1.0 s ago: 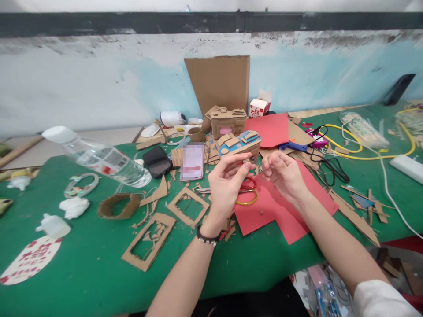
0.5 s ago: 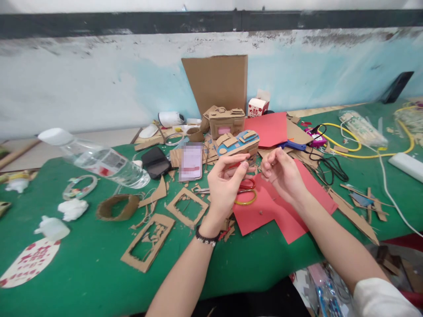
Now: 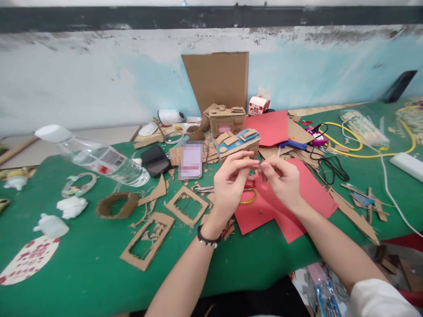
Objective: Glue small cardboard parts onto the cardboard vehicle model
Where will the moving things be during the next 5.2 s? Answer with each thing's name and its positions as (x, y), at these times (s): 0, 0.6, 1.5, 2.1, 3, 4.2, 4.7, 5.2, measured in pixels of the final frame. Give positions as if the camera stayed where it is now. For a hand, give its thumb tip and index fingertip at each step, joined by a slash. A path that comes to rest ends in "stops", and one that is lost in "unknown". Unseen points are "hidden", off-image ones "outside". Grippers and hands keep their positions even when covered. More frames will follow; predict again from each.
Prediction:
left hand: (251, 165)/(258, 163) (254, 167)/(256, 164) (250, 165)/(251, 164) (255, 164)/(247, 144) (257, 165)/(254, 165) (257, 164)/(254, 170) (256, 162)/(256, 168) (255, 162)/(252, 165)
right hand: (261, 163)/(260, 174) (256, 165)/(257, 172) (259, 166)/(262, 168) (258, 168)/(256, 155) (256, 170)/(253, 157) (253, 172)/(251, 164) (252, 173)/(252, 166) (255, 170)/(250, 161)

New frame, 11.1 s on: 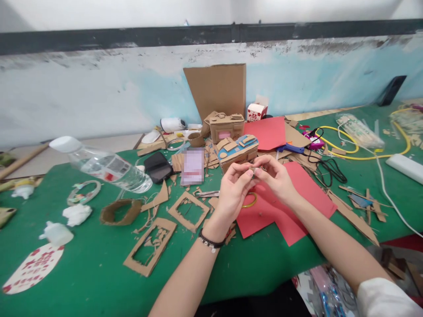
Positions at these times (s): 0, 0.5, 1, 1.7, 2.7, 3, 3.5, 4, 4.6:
left hand: (255, 170)/(246, 171) (255, 171)/(245, 174) (253, 168)/(251, 162) (252, 168)/(246, 163) (256, 171)/(253, 162) (257, 173)/(254, 164) (254, 170)/(251, 163) stops
right hand: (254, 170)/(255, 167) (254, 172)/(255, 169) (255, 165)/(257, 165) (255, 169)/(254, 166) (254, 175)/(255, 179) (254, 178)/(257, 183) (254, 174)/(256, 177) (255, 174)/(259, 181) (254, 174)/(255, 177)

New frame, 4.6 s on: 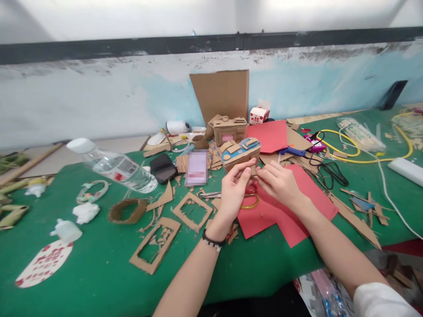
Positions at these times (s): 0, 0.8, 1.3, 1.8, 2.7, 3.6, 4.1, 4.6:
left hand: (253, 167)/(255, 163) (258, 171)/(256, 164) (258, 173)/(258, 164) (254, 169)/(253, 158) (257, 171)/(258, 163) (260, 175)/(254, 160) (256, 174)/(258, 162) (257, 176)/(263, 165)
right hand: (256, 175)/(257, 178) (258, 175)/(259, 181) (257, 173)/(257, 171) (256, 173)/(256, 171) (259, 173)/(259, 179) (260, 171)/(259, 170) (263, 170)/(259, 170) (267, 170)/(264, 173)

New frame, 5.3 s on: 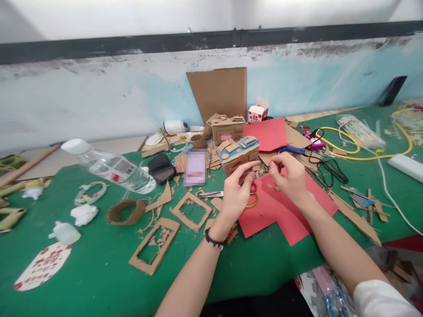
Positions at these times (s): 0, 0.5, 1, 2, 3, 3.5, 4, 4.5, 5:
small cardboard piece: (256, 169) (259, 170) (262, 174) (261, 174) (241, 162) (252, 167) (261, 171) (263, 171) (260, 175)
left hand: (255, 171)/(259, 163) (259, 172)/(258, 163) (263, 176)/(257, 169) (262, 174)/(255, 170) (244, 165)/(240, 161) (255, 174)/(249, 160) (259, 175)/(261, 165) (262, 180)/(266, 173) (261, 183)/(260, 173)
right hand: (272, 162)/(269, 167) (263, 168)/(261, 169) (261, 171)/(264, 177) (260, 170)/(265, 179) (282, 157)/(284, 162) (269, 170)/(263, 171) (266, 170)/(265, 173) (268, 172)/(266, 174) (276, 154)/(279, 164)

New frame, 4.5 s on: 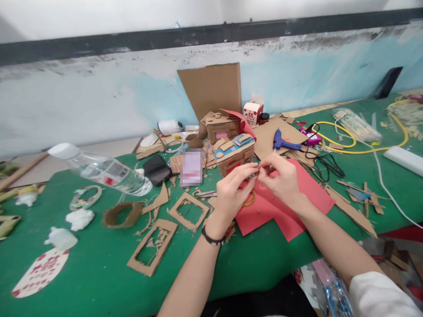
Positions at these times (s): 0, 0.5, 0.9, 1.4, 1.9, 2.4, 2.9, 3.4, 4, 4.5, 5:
small cardboard piece: (258, 169) (255, 173) (239, 168) (242, 166) (250, 170) (247, 165) (243, 163) (229, 158) (228, 155) stops
blue hot glue gun: (282, 142) (282, 142) (282, 142) (281, 143) (280, 142) (288, 131) (295, 123) (270, 141) (259, 153) (258, 156) (258, 158)
left hand: (257, 178)/(261, 171) (256, 181)/(255, 171) (232, 161)/(238, 158) (236, 162)/(238, 159) (246, 169)/(244, 154) (245, 167)/(245, 159) (242, 167)/(238, 157) (226, 161)/(223, 156) stops
right hand: (263, 169)/(261, 172) (271, 151)/(274, 160) (264, 153)/(261, 155) (292, 150)/(289, 143) (291, 146)/(284, 138) (288, 139)/(290, 128) (291, 127)/(286, 132) (275, 147)/(269, 156) (262, 159)/(261, 170) (260, 161)/(265, 175) (257, 164)/(264, 174)

